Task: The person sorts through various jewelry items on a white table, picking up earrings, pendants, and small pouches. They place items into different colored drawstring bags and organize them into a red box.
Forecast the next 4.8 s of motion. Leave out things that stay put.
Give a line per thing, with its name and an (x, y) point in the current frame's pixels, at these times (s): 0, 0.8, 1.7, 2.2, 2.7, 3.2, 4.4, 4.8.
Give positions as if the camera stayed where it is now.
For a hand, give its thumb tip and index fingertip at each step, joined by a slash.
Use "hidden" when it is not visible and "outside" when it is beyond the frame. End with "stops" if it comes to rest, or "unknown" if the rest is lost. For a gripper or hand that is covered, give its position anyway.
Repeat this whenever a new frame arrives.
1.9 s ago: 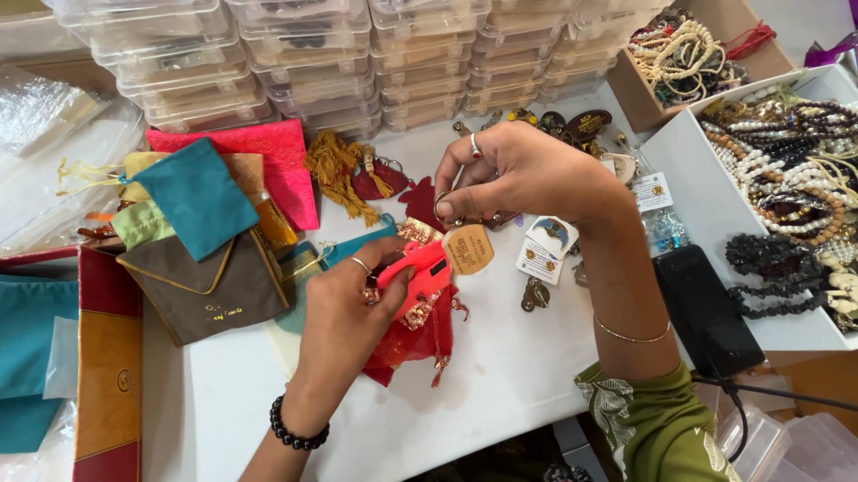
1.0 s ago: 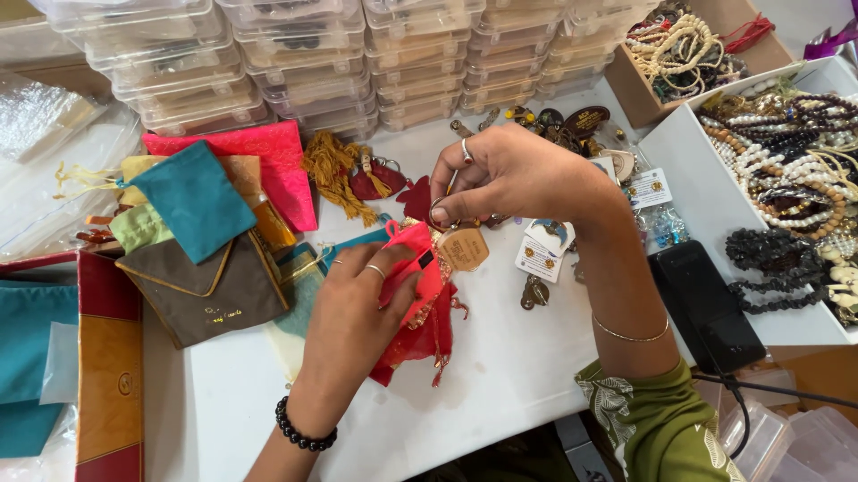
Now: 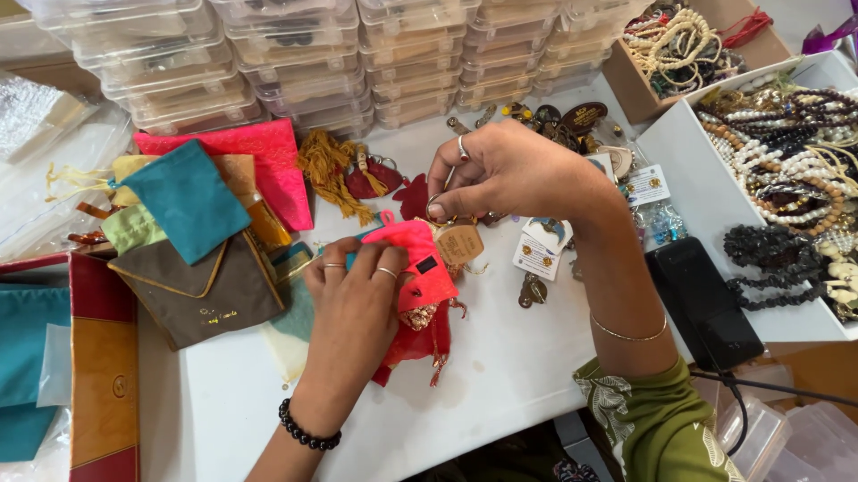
small neon pink pouch with loop: (414, 265) (433, 280) (425, 256) (404, 250) (389, 242) (389, 258) (372, 272) (384, 278)
wooden tag keychain: (459, 242) (451, 238) (431, 250) (418, 245) (404, 239) (376, 249) hidden hidden
left hand: (394, 281)/(400, 256) (421, 291)/(421, 272) (412, 281)/(417, 260) (407, 279)/(413, 281) (406, 274)/(363, 198) (413, 276)/(423, 239) (416, 289)/(409, 253) (423, 303)/(425, 272)
right hand: (435, 211)/(441, 202) (430, 204)/(440, 197) (439, 236)/(439, 220) (417, 235)/(415, 230) (412, 206)/(404, 195) (374, 214)/(376, 197) (391, 262)/(374, 247) (390, 269)/(389, 246)

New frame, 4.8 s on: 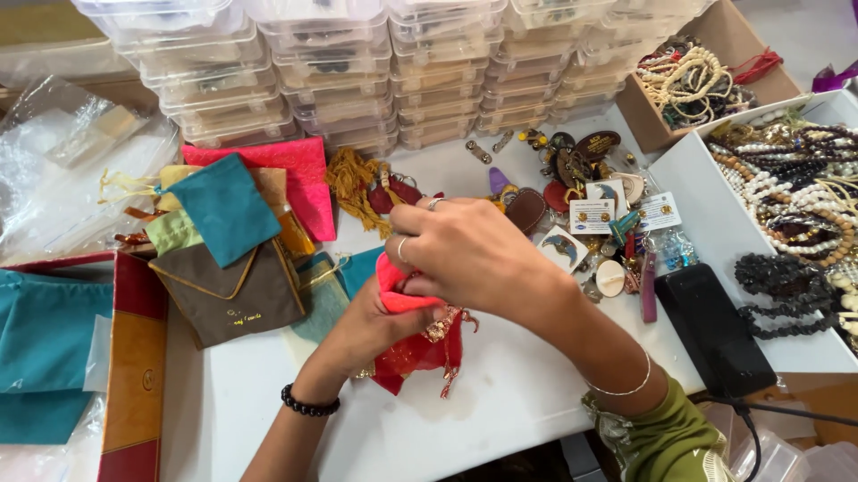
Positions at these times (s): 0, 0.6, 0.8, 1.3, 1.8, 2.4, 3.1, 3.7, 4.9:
small neon pink pouch with loop: (402, 288) (393, 281) (389, 260) (403, 314) (401, 278) (415, 294) (377, 255) (382, 252) (215, 207)
crochet sunflower keychain: (501, 202) (501, 202) (501, 202) (501, 202) (501, 202) (501, 202) (501, 202) hidden (454, 212)
left hand: (438, 313)/(441, 285) (386, 258)/(403, 246) (401, 277)/(414, 257) (429, 315)/(433, 277) (430, 304)/(429, 262) (445, 338)/(451, 299) (409, 281)/(405, 254) (420, 282)/(419, 256) (292, 217)/(202, 184)
right hand: (410, 278)/(410, 257) (400, 252)/(387, 238) (410, 230)/(403, 215) (431, 310)/(412, 292) (437, 281)/(430, 266) (421, 295)/(414, 282) (383, 252)/(382, 239) (388, 237)/(380, 209) (440, 232)/(416, 212)

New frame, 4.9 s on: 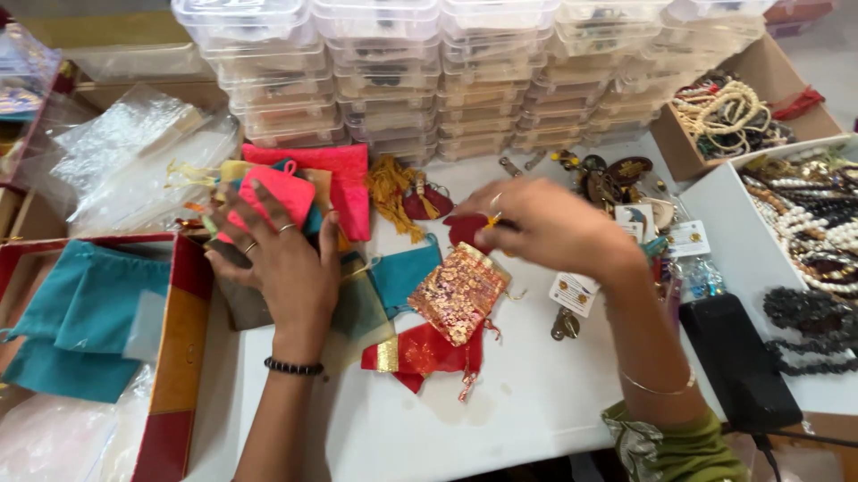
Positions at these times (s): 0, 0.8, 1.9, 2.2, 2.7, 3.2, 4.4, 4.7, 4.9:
crochet sunflower keychain: (493, 221) (519, 227) (471, 210) (470, 220) (554, 180) (525, 192) (465, 291) (463, 280) (448, 271)
red and gold floral organza pouch: (457, 293) (457, 293) (427, 241) (422, 244) (414, 241) (417, 236) (427, 236) (425, 234) (414, 243)
left hand: (338, 218)/(262, 182) (437, 299)/(444, 263) (448, 287)/(436, 265) (449, 292)/(438, 268) (437, 281)/(432, 278) (438, 277)/(435, 269) (432, 269)/(431, 264) stops
right hand: (478, 240)/(456, 219) (548, 228)/(526, 204) (496, 218)/(491, 186) (480, 232)/(485, 201) (538, 202)/(525, 196) (529, 206)/(524, 192) (475, 287)/(450, 274) (478, 288)/(469, 268) (453, 271)/(451, 256)

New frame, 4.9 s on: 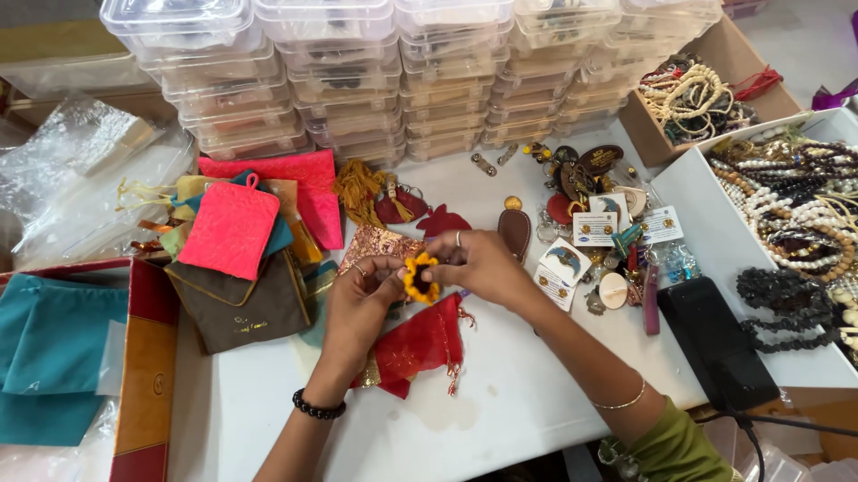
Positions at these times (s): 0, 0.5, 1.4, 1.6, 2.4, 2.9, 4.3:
crochet sunflower keychain: (421, 277) (410, 255) (399, 247) (420, 237) (419, 217) (416, 228) (385, 257)
red and gold floral organza pouch: (379, 254) (398, 257) (376, 226) (418, 213) (400, 214) (408, 226) (383, 260)
left hand: (403, 273)/(406, 267) (438, 292)/(431, 283) (428, 283)/(406, 243) (407, 279)/(354, 260) (416, 282)/(416, 269) (438, 289)/(439, 286) (360, 257)/(348, 253)
right hand: (426, 277)/(423, 262) (427, 262)/(427, 244) (429, 252)/(428, 229) (432, 251)/(431, 222) (443, 245)/(438, 215) (435, 260)/(437, 215) (475, 218)/(470, 197)

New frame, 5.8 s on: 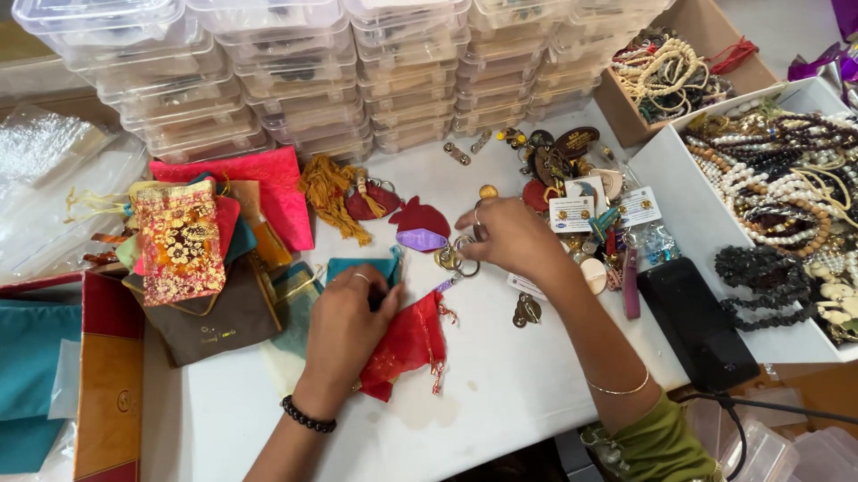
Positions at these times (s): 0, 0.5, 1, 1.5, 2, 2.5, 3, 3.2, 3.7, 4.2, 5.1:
small teal pouch: (365, 273) (361, 256) (366, 269) (372, 276) (373, 281) (348, 284) (336, 274) (342, 287) (358, 281) (356, 284) (376, 267)
purple tag keychain: (422, 240) (427, 246) (439, 245) (450, 206) stops
small metal clip: (457, 154) (457, 154) (457, 154) (457, 154) (456, 154) (487, 141) (418, 198) (374, 271) hidden hidden hidden
small metal clip: (480, 142) (480, 142) (480, 142) (480, 142) (494, 146) (507, 150) (479, 178) (467, 190) (435, 222) hidden hidden
left hand: (401, 292)/(381, 289) (378, 278)/(372, 267) (383, 283)/(376, 272) (388, 287)/(380, 273) (386, 283)/(380, 271) (375, 280)/(369, 270) (373, 279)/(365, 262) (374, 282)/(368, 258) (367, 271)/(366, 264) (370, 273)/(372, 266) (373, 267)/(373, 252)
right hand: (461, 247)/(461, 223) (456, 247)/(462, 240) (467, 208)/(470, 208) (430, 252)/(408, 236) (464, 145)/(465, 137) (507, 124)/(490, 114) (431, 182)/(427, 176) (394, 270)/(388, 250) (456, 190)/(447, 181) (411, 242)/(391, 245) (401, 280)/(386, 240)

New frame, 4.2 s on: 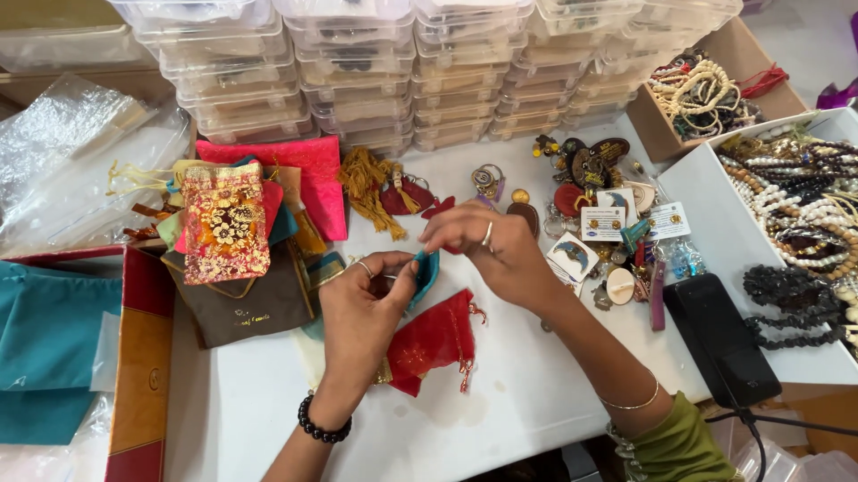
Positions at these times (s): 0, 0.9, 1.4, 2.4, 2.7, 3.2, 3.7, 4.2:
small teal pouch: (422, 274) (435, 259) (345, 213) (347, 224) stops
sheer pale gold organza pouch: (318, 305) (318, 305) (318, 305) (344, 350) (393, 293) (447, 257) (423, 246) (421, 244)
small teal pouch: hidden hidden (351, 317) (357, 333) (399, 300) (449, 259) (418, 249) (419, 257)
left hand: (410, 267)/(410, 260) (415, 262)/(414, 247) (324, 213)/(320, 190) (355, 306)/(358, 307) (392, 278)/(398, 268) (414, 268)/(400, 247) (404, 261)/(397, 257) (434, 285)/(425, 244)
right hand: (454, 240)/(436, 241) (437, 276)/(425, 237) (478, 199)/(467, 182) (443, 257)/(437, 238) (418, 312)/(400, 243) (462, 242)/(454, 207) (405, 308)/(424, 260) (441, 256)/(443, 234)

